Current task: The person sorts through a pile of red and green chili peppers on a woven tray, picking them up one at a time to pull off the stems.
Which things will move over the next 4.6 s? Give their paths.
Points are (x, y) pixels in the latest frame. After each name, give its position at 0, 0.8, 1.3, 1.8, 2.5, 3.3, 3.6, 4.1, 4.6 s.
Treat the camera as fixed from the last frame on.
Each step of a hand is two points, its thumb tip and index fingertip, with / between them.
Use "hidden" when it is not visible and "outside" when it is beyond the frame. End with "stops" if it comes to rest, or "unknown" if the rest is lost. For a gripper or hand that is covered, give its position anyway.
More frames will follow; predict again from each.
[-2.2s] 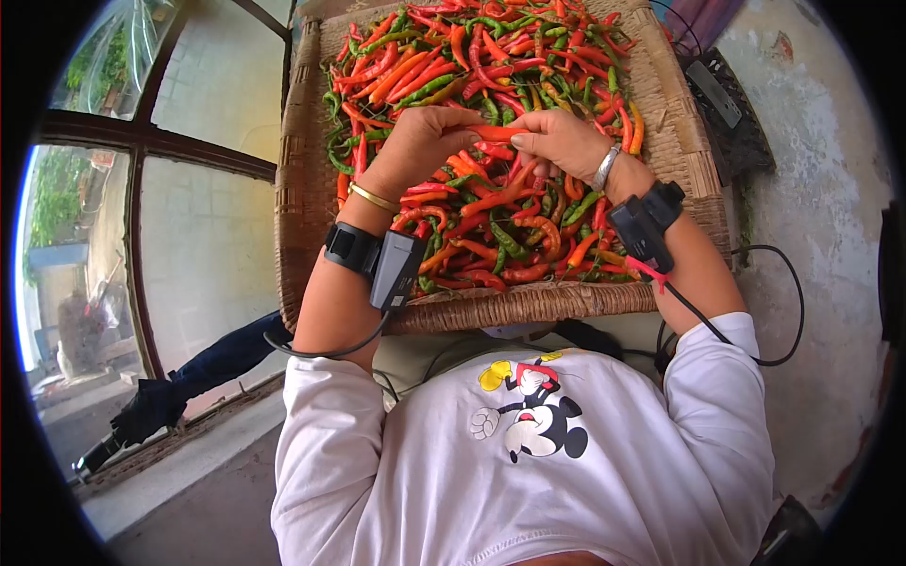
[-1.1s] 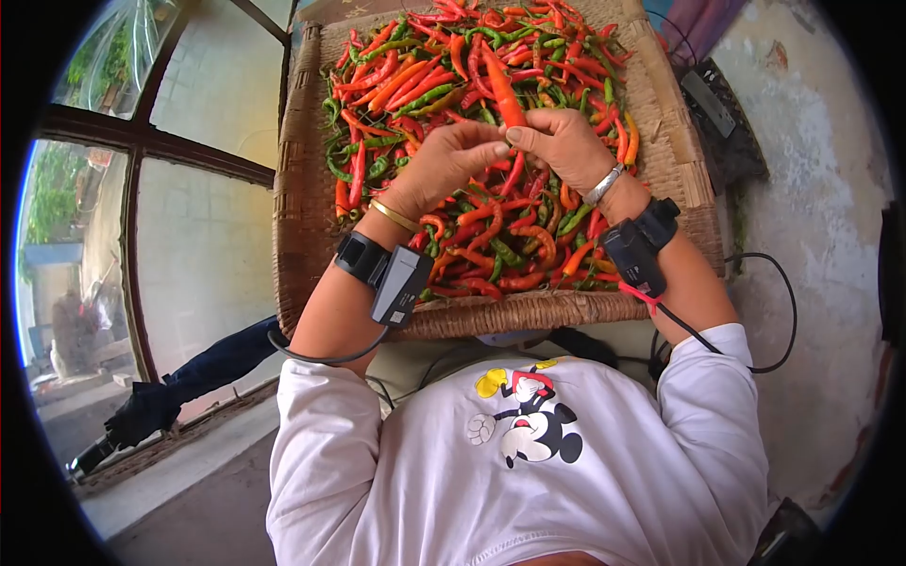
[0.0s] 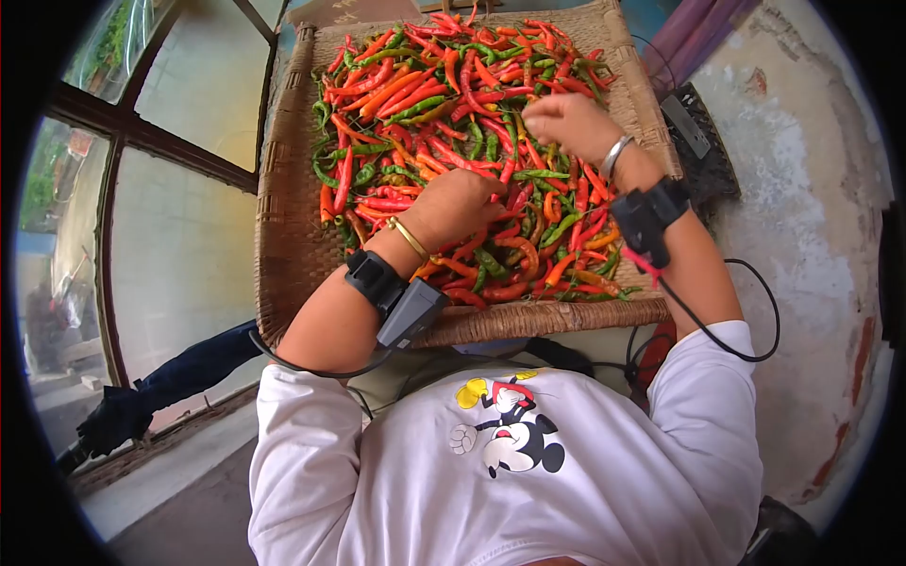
short green chili pepper: (541, 174) (525, 167) (523, 205) (524, 175) (594, 77) (588, 85) stops
olive-brown chili pepper: hidden hidden hidden hidden hidden hidden hidden (544, 190) (537, 164)
left hand: (493, 207)/(499, 192) (507, 188)/(506, 168) (509, 210)/(519, 190) (513, 185)/(507, 185) (507, 197)/(509, 188) (505, 199)/(508, 191) (510, 210)/(512, 200) (507, 213)/(501, 205) (520, 177)/(516, 187)
right hand: (528, 122)/(529, 114) (550, 176)/(548, 170) (538, 202)/(533, 190) (527, 184)/(523, 172) (618, 69)/(604, 58) (553, 142)/(559, 119) (546, 154)/(551, 142) (556, 190)/(537, 190) (547, 164)/(539, 150)

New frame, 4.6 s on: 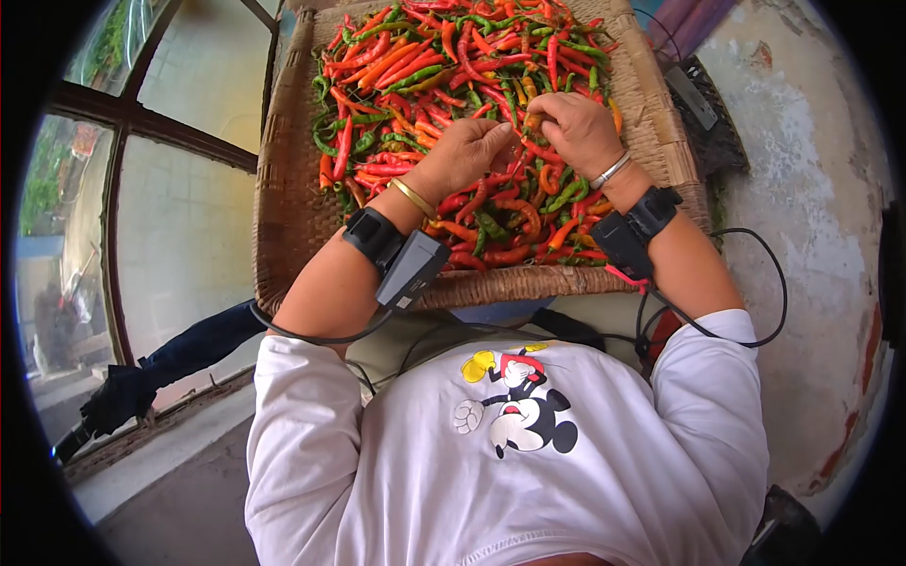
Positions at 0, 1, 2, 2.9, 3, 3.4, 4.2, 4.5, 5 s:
olive-brown chili pepper: (534, 123) (534, 104) hidden hidden hidden hidden hidden hidden hidden
handful of red, orange and green chilies: (408, 67) (408, 67) (408, 67) (415, 61) (414, 65) (497, 142) (501, 192) stops
smooth orange chili pepper: hidden hidden hidden hidden hidden hidden (484, 155) (492, 152) (517, 110)
left hand: (516, 135)/(513, 146) (525, 176)/(518, 170) (489, 143)/(487, 137) (413, 76)/(398, 63) (409, 76)/(400, 69) (471, 163)/(483, 124) (457, 178)/(457, 170) (465, 172)/(459, 169) (493, 155)/(482, 163)
right hand: (544, 123)/(535, 109) (529, 120)/(535, 137) (512, 92)/(506, 94) (520, 108)/(516, 116) (524, 106)/(519, 114) (540, 88)/(535, 98) (513, 173)/(509, 162) (518, 137)/(512, 135) (510, 103)/(501, 121)

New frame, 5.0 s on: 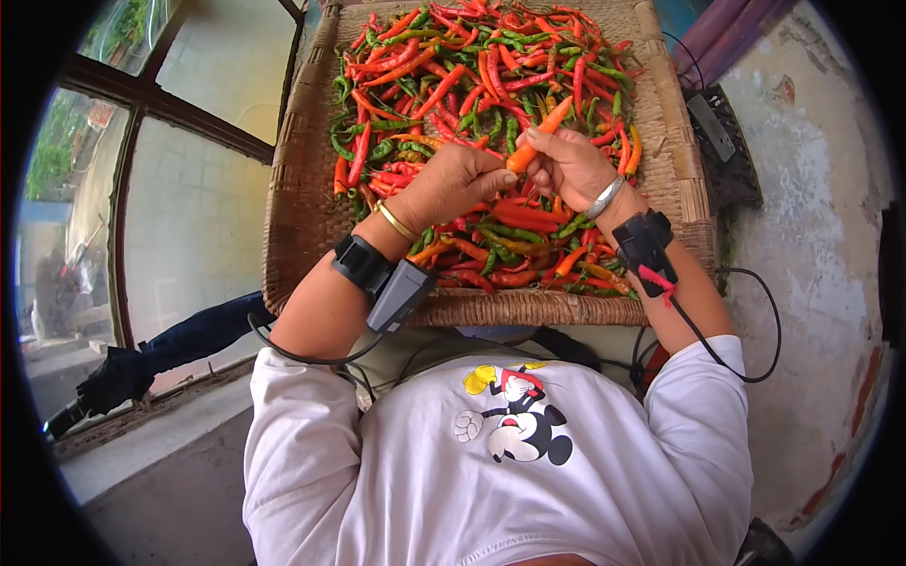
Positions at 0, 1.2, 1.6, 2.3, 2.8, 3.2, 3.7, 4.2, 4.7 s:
smooth orange chili pepper: (539, 134) (597, 51) (597, 51) (597, 51) hidden hidden hidden hidden hidden
tapered red chili pepper: hidden (516, 199) (504, 195) (522, 179) (597, 64) (613, 56) stops
long curved red chili pepper: hidden hidden hidden hidden (533, 209) (533, 209) (524, 201) (523, 201) (535, 143)
left hand: (511, 179)/(500, 185) (504, 212)/(508, 197) (492, 182)/(502, 176) (505, 181)/(493, 184) (512, 164)/(512, 169) (517, 201)/(512, 191) (507, 203)/(510, 194) (508, 202)/(515, 187) (535, 199)/(532, 193)
right hand: (533, 128)/(523, 145) (524, 217)/(530, 202) (511, 209)/(523, 191) (531, 182)/(526, 182) (632, 56)/(603, 53) (539, 162)/(534, 161) (533, 210)/(535, 201) (535, 215)/(534, 197) (525, 150)/(522, 148)

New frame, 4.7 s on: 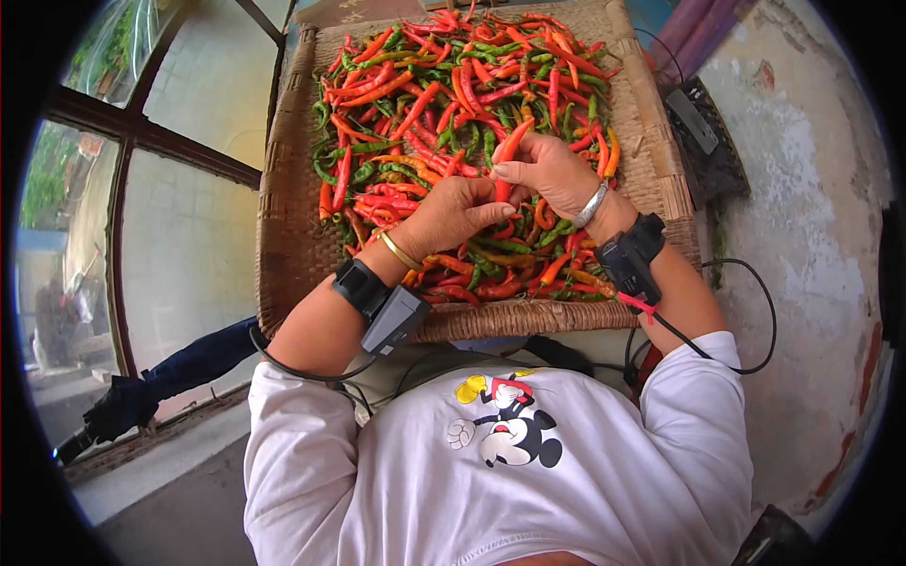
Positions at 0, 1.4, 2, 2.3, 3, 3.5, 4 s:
long curved red chili pepper: (505, 157) (545, 58) stops
red chili pepper: hidden (475, 183) (469, 168) (476, 167) (538, 89) hidden hidden
left hand: (512, 212)/(509, 206) (470, 187)/(466, 178) (457, 147)/(470, 147) (477, 165)/(484, 160) (477, 178)/(475, 163) (474, 205)/(456, 192) (468, 191)/(457, 184)
right hand: (497, 164)/(496, 163) (483, 176)/(484, 152) (475, 198)/(486, 192) (483, 167)/(489, 163) (580, 73)/(570, 84) (507, 164)/(508, 160) (502, 176)/(507, 164)

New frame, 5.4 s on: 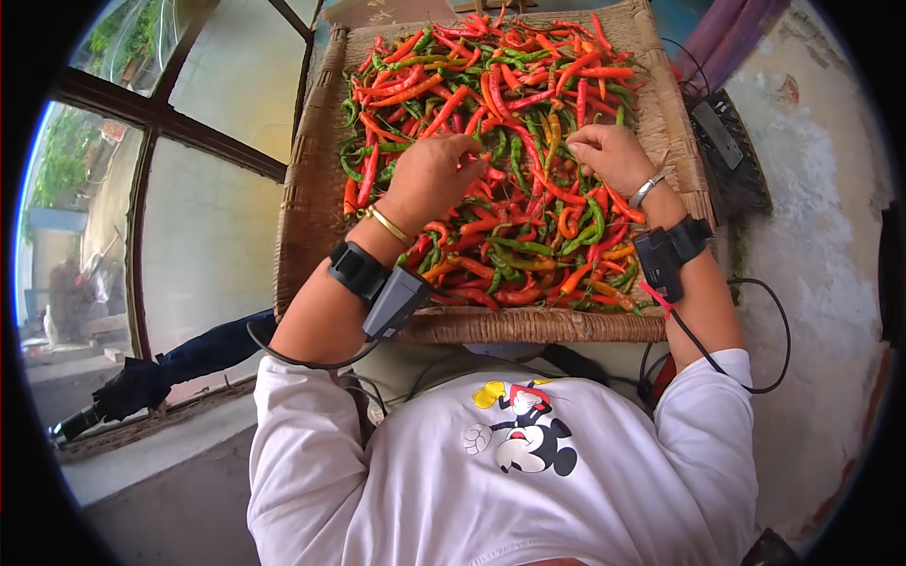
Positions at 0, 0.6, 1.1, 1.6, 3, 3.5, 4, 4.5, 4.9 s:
handful of mixed chilies: (405, 86) (411, 78) (415, 75) (418, 85) (479, 214) (491, 234) stops
left hand: (478, 166)/(471, 153) (428, 73)/(411, 46) (425, 107)/(418, 61) (419, 120)/(423, 80) (459, 242)/(467, 207) (486, 163)/(491, 159) (491, 156)/(495, 146) (501, 136)/(494, 123) (513, 139)/(521, 132)
right hand: (570, 147)/(570, 148) (570, 151)/(571, 151) (569, 155)/(569, 155) (566, 159)/(565, 155) (569, 166)/(572, 164) (555, 180)/(557, 174) (546, 160)/(546, 153) (540, 148)/(537, 133) (521, 171)/(515, 168)

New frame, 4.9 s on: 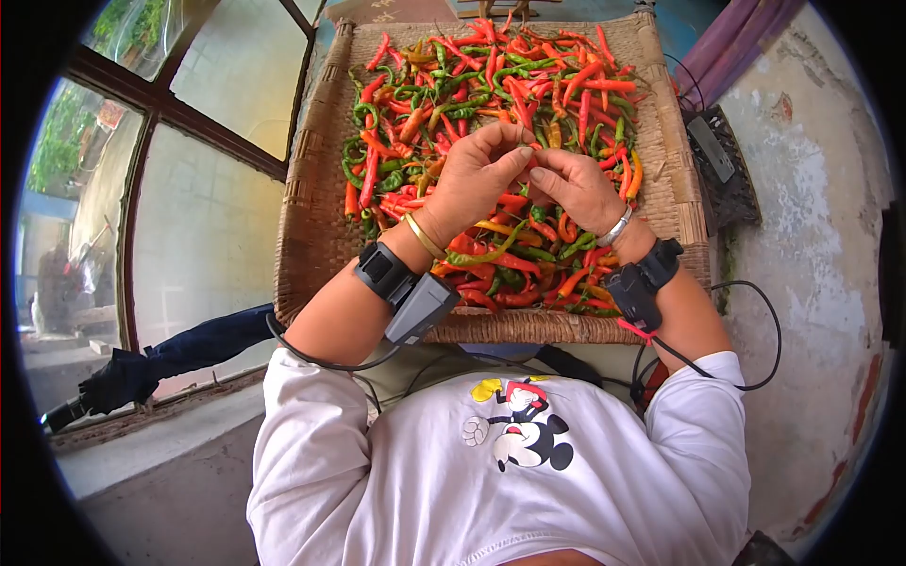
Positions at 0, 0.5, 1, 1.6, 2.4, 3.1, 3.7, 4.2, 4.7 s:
wrinkled light green chili pepper: hidden hidden hidden hidden hidden (568, 163) (536, 144) (554, 130) hidden
left hand: (524, 144)/(531, 138) (497, 147)/(481, 167) (518, 217)/(511, 197) (490, 216)/(496, 195) (452, 151)/(463, 136) (492, 152)/(489, 138) (543, 182)/(523, 193) (534, 226)/(508, 205) (520, 227)/(505, 211)
right hand: (529, 175)/(521, 173) (552, 162)/(548, 171) (531, 138)/(536, 123) (497, 139)/(483, 125) (499, 137)/(502, 132) (571, 116)/(567, 119) (553, 123)/(540, 131) (556, 120)/(564, 137) (516, 156)/(512, 158)

